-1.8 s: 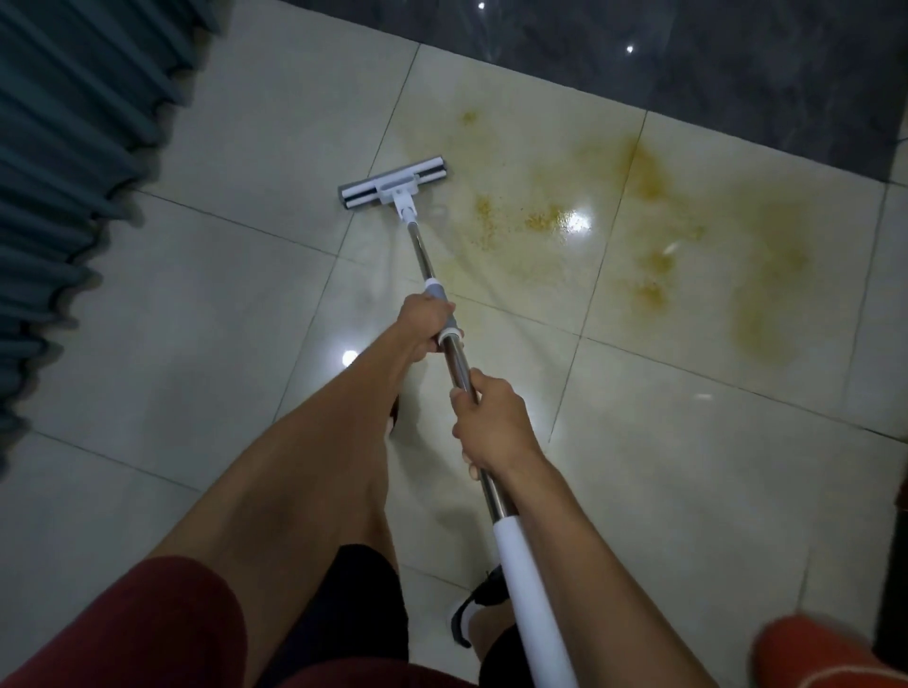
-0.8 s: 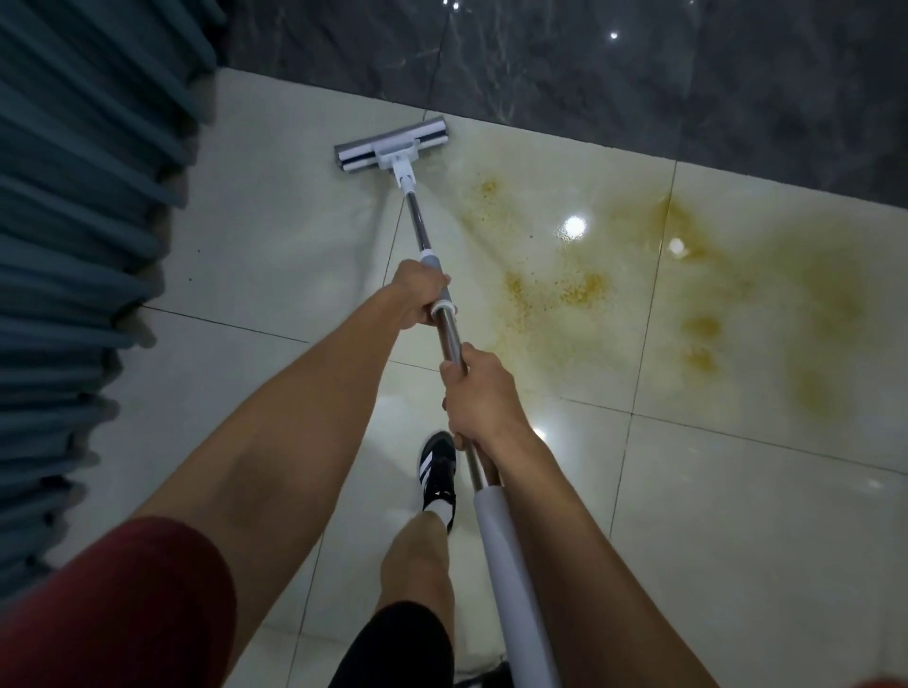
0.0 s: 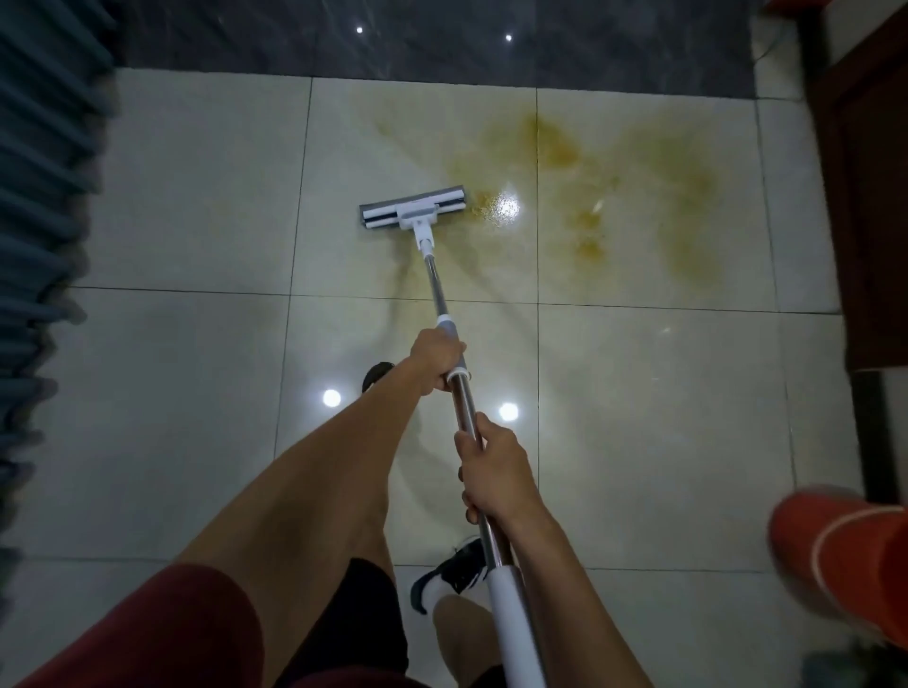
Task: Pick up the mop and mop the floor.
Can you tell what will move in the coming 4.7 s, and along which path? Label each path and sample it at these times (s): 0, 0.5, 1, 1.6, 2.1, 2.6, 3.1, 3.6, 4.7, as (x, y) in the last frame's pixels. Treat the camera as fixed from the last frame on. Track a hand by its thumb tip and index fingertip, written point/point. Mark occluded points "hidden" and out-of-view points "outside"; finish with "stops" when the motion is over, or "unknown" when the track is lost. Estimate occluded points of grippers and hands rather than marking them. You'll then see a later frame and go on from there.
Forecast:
white sponge mop with metal handle: (460, 383) (418, 276) (376, 104) (415, 242) (458, 440) (470, 409) (488, 198) (497, 130) (533, 450)
left hand: (464, 348)/(458, 352) (428, 252)/(422, 257) (388, 93)/(386, 98) (431, 223)/(426, 225) (471, 401)/(470, 400) (483, 376)/(480, 378) (503, 184)/(494, 190) (512, 119)/(506, 126) (545, 420)/(546, 419)
right hand: (465, 431)/(457, 436) (414, 300)/(407, 301) (369, 108)/(367, 119) (405, 265)/(402, 275) (445, 495)/(440, 498) (462, 451)/(459, 450) (478, 210)/(475, 218) (490, 135)/(485, 145) (521, 495)/(510, 494)

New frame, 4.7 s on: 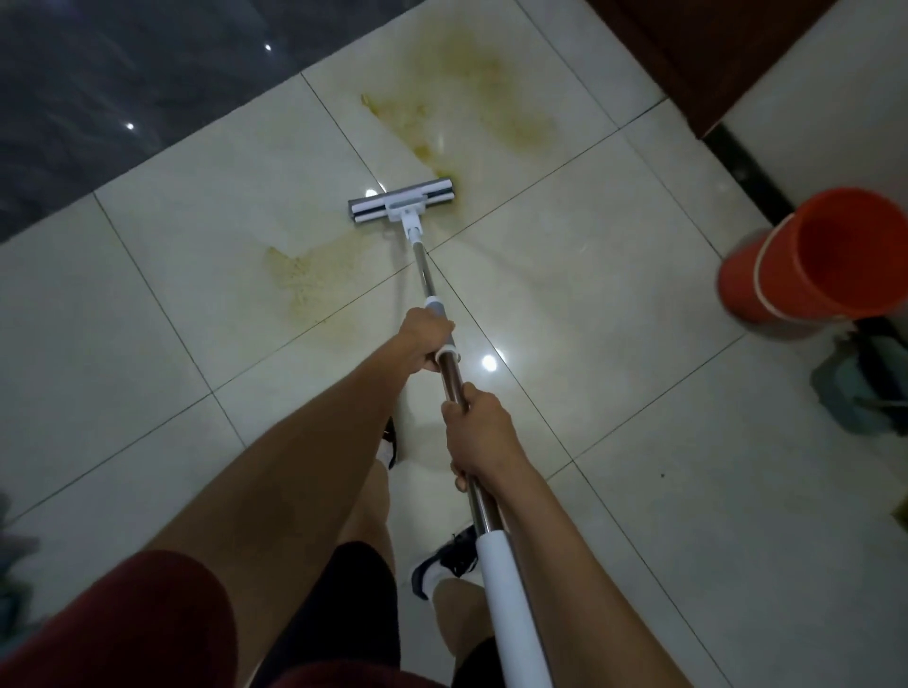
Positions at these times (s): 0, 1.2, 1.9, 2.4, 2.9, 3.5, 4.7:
white sponge mop with metal handle: (448, 362) (375, 25) (483, 250) (507, 294) (487, 132) outside (545, 51)
left hand: (452, 333)/(450, 332) (383, 18)/(381, 19) (494, 227)/(486, 233) (515, 265)/(507, 271) (493, 121)/(489, 128) outside (562, 53)/(540, 57)
right hand: (451, 401)/(445, 407) (372, 26)/(373, 43) (487, 278)/(479, 283) (513, 321)/(506, 327) (485, 134)/(481, 147) outside (545, 46)/(541, 63)

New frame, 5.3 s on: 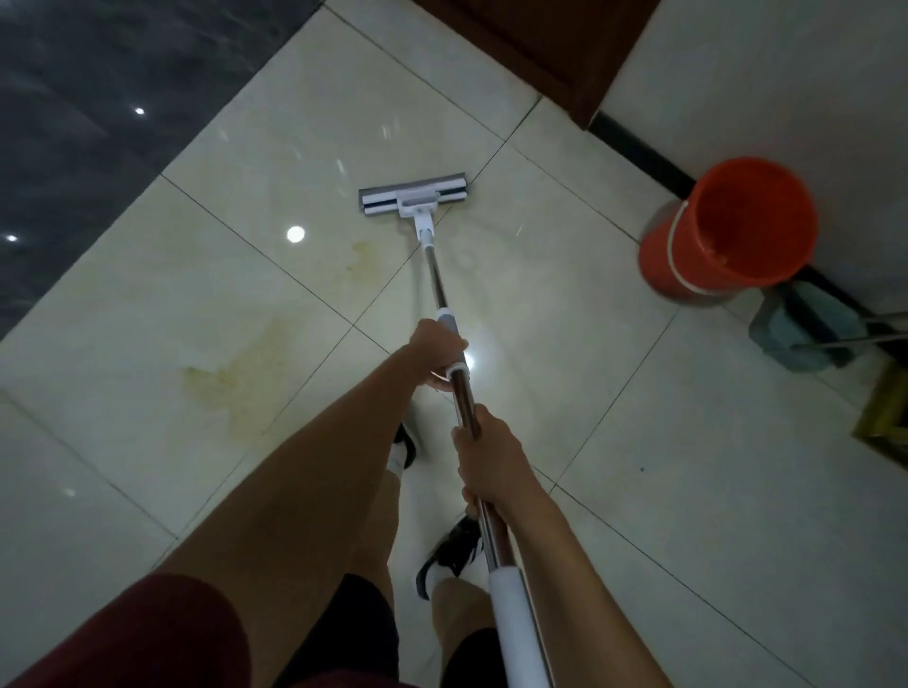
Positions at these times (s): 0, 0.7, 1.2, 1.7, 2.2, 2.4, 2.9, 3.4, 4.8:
white sponge mop with metal handle: (460, 379) (451, 267) (434, 178) (477, 331) (536, 498) (530, 500) (424, 507) (236, 527) (211, 450)
left hand: (476, 353)/(457, 343) (454, 239)/(451, 238) (451, 182)/(434, 173) (478, 299)/(478, 295) (535, 453)/(522, 451) (527, 453)/(511, 450) (409, 432)/(405, 432) (229, 468)/(224, 467) (191, 440)/(190, 442)
right hand: (460, 425)/(456, 426) (449, 288)/(448, 299) (432, 189)/(427, 198) (474, 369)/(474, 375) (546, 594)/(544, 564) (545, 603)/(554, 590) (477, 606)/(460, 543) (291, 603)/(250, 559) (250, 439)/(203, 426)

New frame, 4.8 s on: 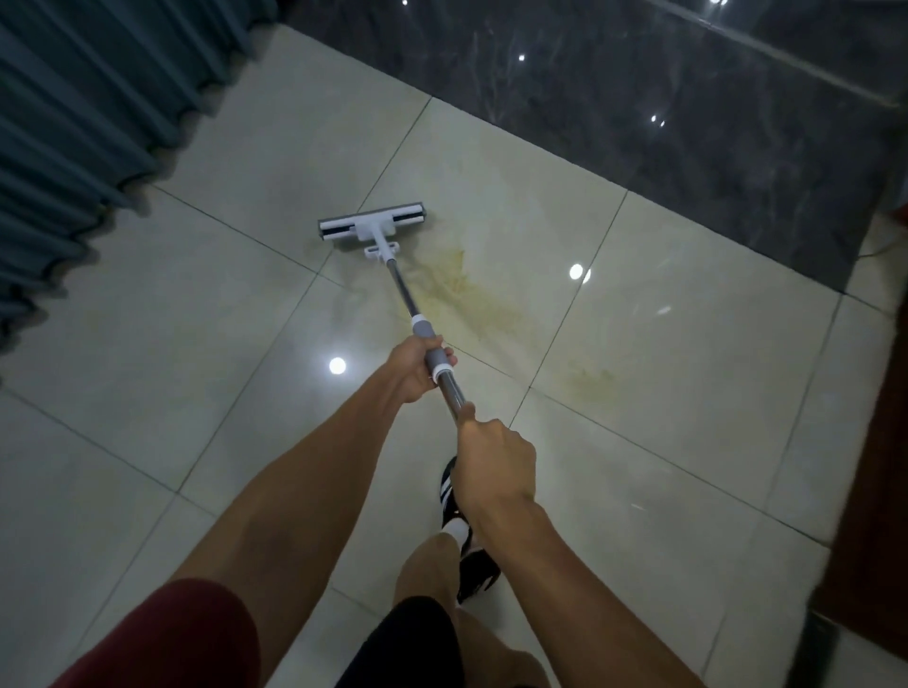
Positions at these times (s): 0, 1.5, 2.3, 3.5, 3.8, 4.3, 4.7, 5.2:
white sponge mop with metal handle: (447, 382) (682, 651) (487, 381) outside outside outside (537, 476) (485, 503)
left hand: (443, 344)/(442, 347) (652, 586)/(650, 598) (488, 352)/(474, 356) outside outside (612, 645)/(598, 648) (545, 440)/(532, 442) (500, 466)/(488, 461)
right hand: (476, 440)/(477, 389) outside (506, 426)/(507, 393) outside outside outside (544, 535)/(554, 503) (477, 575)/(493, 541)

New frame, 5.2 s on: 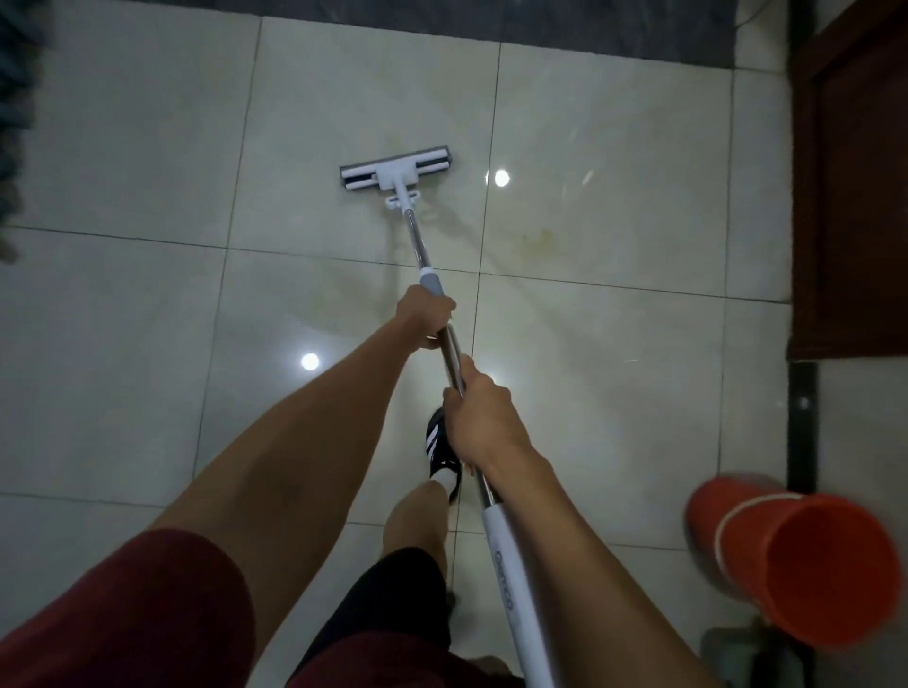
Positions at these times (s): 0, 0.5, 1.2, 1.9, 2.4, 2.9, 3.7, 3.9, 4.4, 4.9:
white sponge mop with metal handle: (445, 335) (397, 572) (192, 591) outside outside (125, 428) (413, 212) (359, 251) (156, 397) (290, 324)
left hand: (452, 306)/(441, 309) (419, 513)/(404, 504) (254, 544)/(249, 528) (42, 549)/(45, 530) (46, 528)/(44, 515) (196, 412)/(183, 402) (450, 217)/(442, 214) (401, 256)/(390, 252) (223, 397)/(212, 387) (337, 330)/(327, 323)
right hand: (452, 381)/(461, 354) (379, 687)/(389, 636) outside/(116, 674) outside outside (10, 472)/(71, 446) (367, 212)/(390, 215) (304, 255)/(332, 259) (46, 417)/(88, 403) (222, 328)/(268, 326)

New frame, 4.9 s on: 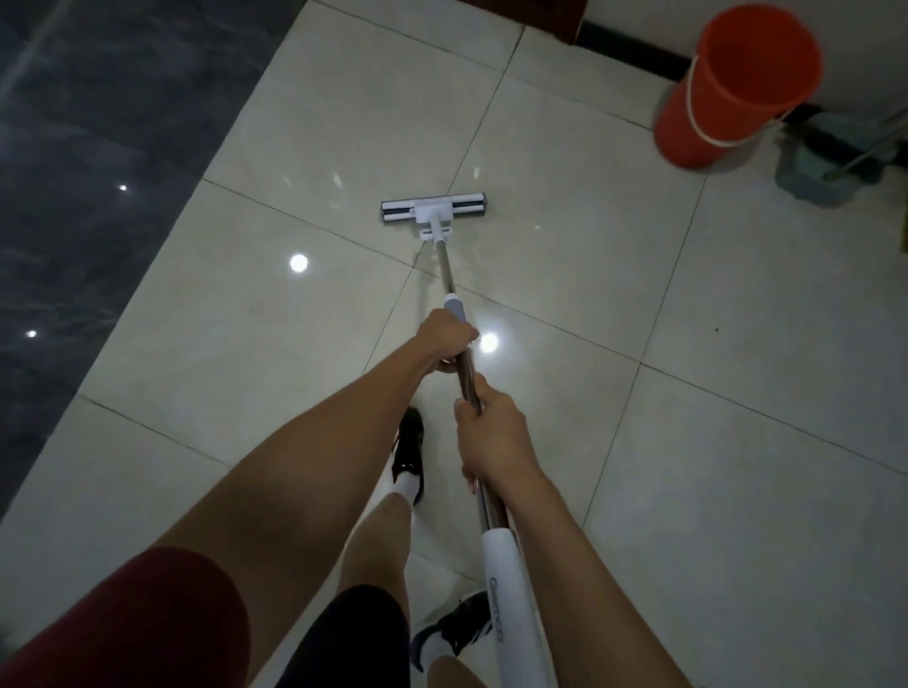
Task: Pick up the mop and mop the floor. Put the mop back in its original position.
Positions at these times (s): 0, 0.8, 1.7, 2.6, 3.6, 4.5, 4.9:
white sponge mop with metal handle: (464, 359) (464, 46) (512, 38) (613, 417) (713, 233) outside outside
left hand: (473, 334)/(465, 339) (471, 39)/(462, 51) (505, 45)/(506, 39) (596, 379)/(596, 387) (638, 265)/(644, 237) outside outside
right hand: (463, 398)/(467, 367) (467, 32)/(463, 41) (529, 23)/(528, 44) (655, 493)/(643, 476) (886, 173)/(841, 219) outside outside

